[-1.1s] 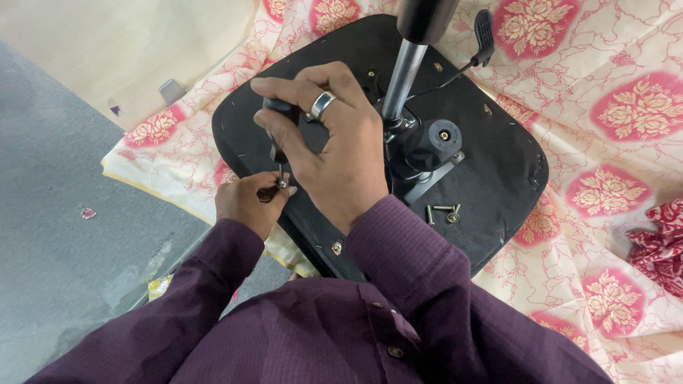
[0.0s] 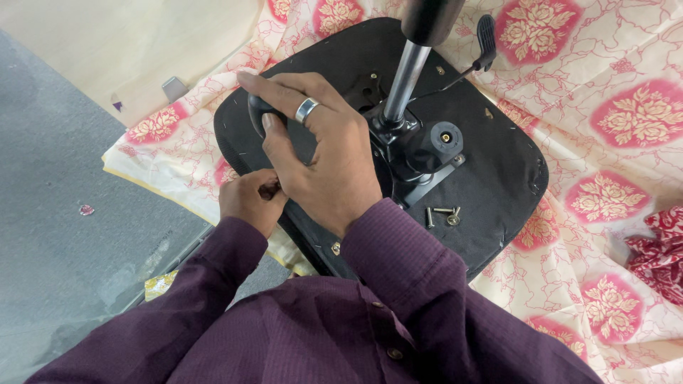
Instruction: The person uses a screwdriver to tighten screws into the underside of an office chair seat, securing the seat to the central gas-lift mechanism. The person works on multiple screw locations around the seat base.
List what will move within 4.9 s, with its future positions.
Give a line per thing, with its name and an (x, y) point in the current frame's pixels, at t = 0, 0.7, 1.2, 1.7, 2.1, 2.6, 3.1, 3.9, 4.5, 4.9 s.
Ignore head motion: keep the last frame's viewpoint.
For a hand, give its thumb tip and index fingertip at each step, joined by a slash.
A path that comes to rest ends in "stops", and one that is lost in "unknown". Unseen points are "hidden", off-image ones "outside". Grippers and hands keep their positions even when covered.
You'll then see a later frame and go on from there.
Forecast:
right hand: (270, 121)/(242, 76) (259, 122)/(241, 81) (257, 122)/(248, 96) (262, 128)/(252, 90) (263, 113)/(258, 80) (257, 125)/(250, 91) (257, 131)/(246, 95) (263, 126)/(249, 88) (262, 133)/(253, 98) (258, 129)/(255, 92)

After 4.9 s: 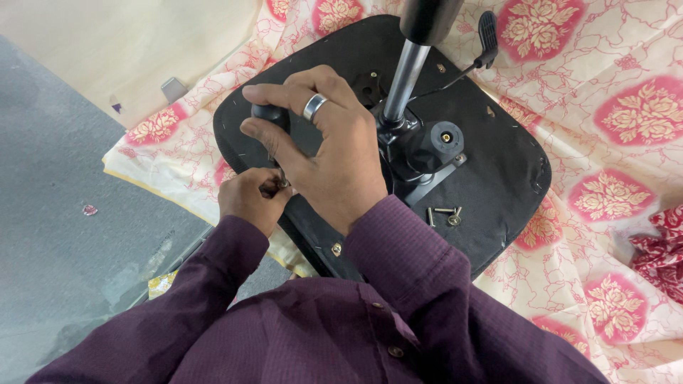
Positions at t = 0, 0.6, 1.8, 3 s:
black-handled screwdriver: (272, 128) (268, 124) (272, 125) (255, 130)
left hand: (290, 192)/(282, 180) (288, 192)/(282, 180) (288, 192)/(282, 180) (280, 192)/(272, 191)
right hand: (257, 131)/(253, 93) (264, 123)/(260, 85) (262, 128)/(251, 89) (254, 132)/(239, 91)

